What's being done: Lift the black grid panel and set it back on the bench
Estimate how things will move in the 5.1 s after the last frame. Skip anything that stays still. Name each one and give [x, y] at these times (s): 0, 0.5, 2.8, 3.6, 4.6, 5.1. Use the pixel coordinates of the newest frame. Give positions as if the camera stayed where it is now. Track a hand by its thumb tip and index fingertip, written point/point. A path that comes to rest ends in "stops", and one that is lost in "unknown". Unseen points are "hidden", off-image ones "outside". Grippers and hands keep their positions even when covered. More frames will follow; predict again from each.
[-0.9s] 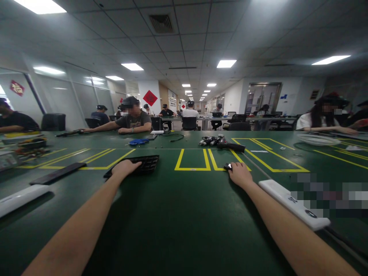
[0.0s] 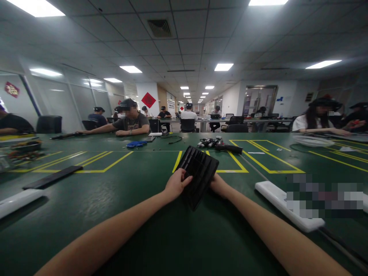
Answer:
black grid panel: [197, 175] [198, 180] [196, 181] [132, 172] [132, 172] [135, 172]
left hand: [191, 177]/[186, 176] [174, 173]/[175, 171] [187, 181]/[184, 178] [139, 169]/[129, 173] [174, 180]/[169, 184] [138, 158]/[135, 163]
right hand: [199, 180]/[195, 173] [196, 185]/[192, 174] [196, 186]/[188, 179] [228, 173]/[230, 169] [219, 171]/[218, 164] [226, 173]/[228, 171]

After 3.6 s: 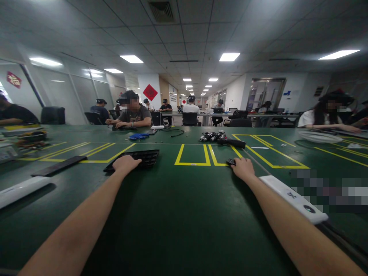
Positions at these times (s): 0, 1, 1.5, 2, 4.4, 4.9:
black grid panel: [135, 161] [134, 161] [137, 161] hidden [194, 173] [195, 172]
small glossy black part: [231, 162] [224, 162] [229, 162] [222, 161] hidden hidden
left hand: [141, 159]/[131, 163] [177, 171]/[172, 175] [140, 147]/[137, 152] unknown
right hand: [232, 165]/[234, 161] [223, 162]/[222, 156] [230, 165]/[232, 163] [224, 165]/[222, 158] [194, 178]/[186, 165] [193, 177]/[185, 164]

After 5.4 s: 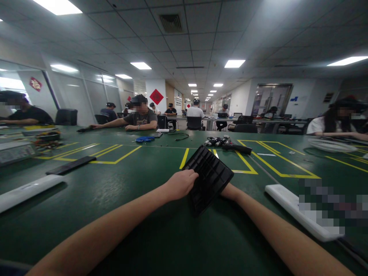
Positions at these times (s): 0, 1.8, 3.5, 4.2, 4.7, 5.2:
black grid panel: [207, 179] [139, 160] [140, 164] [204, 167] [209, 177] [206, 177]
left hand: [193, 182]/[198, 182] [146, 160]/[136, 163] [142, 156]/[135, 161] [197, 168]/[193, 169] [198, 176]/[194, 172] [182, 166]/[180, 170]
right hand: [205, 183]/[197, 171] [237, 172]/[234, 167] [238, 172]/[238, 168] [210, 177]/[207, 168] [205, 181]/[197, 169] [205, 181]/[198, 167]

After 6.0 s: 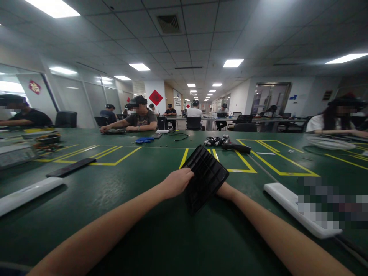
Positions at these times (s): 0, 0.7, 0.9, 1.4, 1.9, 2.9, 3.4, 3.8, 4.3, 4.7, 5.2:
black grid panel: [204, 176] [204, 176] [203, 176] [201, 175] [139, 162] [142, 164] [141, 164] [146, 165] [175, 160] [206, 174] [205, 177]
small glossy black part: hidden hidden hidden hidden [236, 168] [235, 168] [235, 168] [235, 168] [218, 169] hidden hidden
left hand: [190, 180]/[193, 180] [191, 177]/[191, 176] [187, 171]/[186, 171] [192, 177]/[188, 172] [147, 162]/[137, 166] [182, 175]/[181, 176] [164, 156]/[162, 159] [141, 158]/[137, 162] [172, 163]/[166, 168] [199, 175]/[195, 173] [191, 172]/[189, 169]
right hand: [202, 181]/[195, 168] [201, 181]/[193, 171] [201, 181]/[193, 172] [201, 180]/[194, 173] [236, 170]/[237, 166] [233, 165]/[232, 160] [237, 170]/[239, 168] [236, 171]/[238, 168] [220, 173]/[219, 165] [206, 182]/[202, 175] [203, 182]/[197, 171]

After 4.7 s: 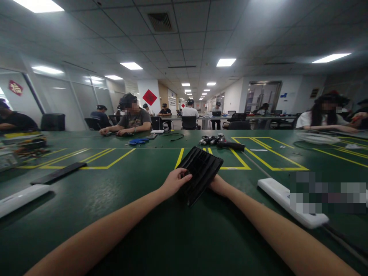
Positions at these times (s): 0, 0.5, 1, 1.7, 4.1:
black grid panel: [198, 174] [198, 178] [197, 178] [196, 177] [126, 167]
left hand: [192, 176]/[189, 173] [183, 173]/[182, 170] [179, 170]/[177, 173] [185, 177]/[182, 176] [135, 166]/[128, 170]

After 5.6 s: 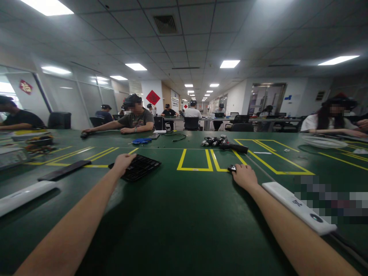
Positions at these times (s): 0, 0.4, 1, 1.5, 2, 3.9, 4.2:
black grid panel: [136, 166] [136, 167] [200, 176] [200, 182] stops
left hand: [137, 158]/[133, 162] [139, 167]/[131, 170] [194, 180]/[190, 176] [175, 172]/[175, 169] [185, 174]/[184, 177] [188, 182]/[190, 182] [190, 178]/[189, 180]
right hand: [233, 171]/[236, 169] [229, 171]/[231, 166] [201, 181]/[195, 172] [199, 186]/[192, 174] [197, 186]/[189, 174] unknown

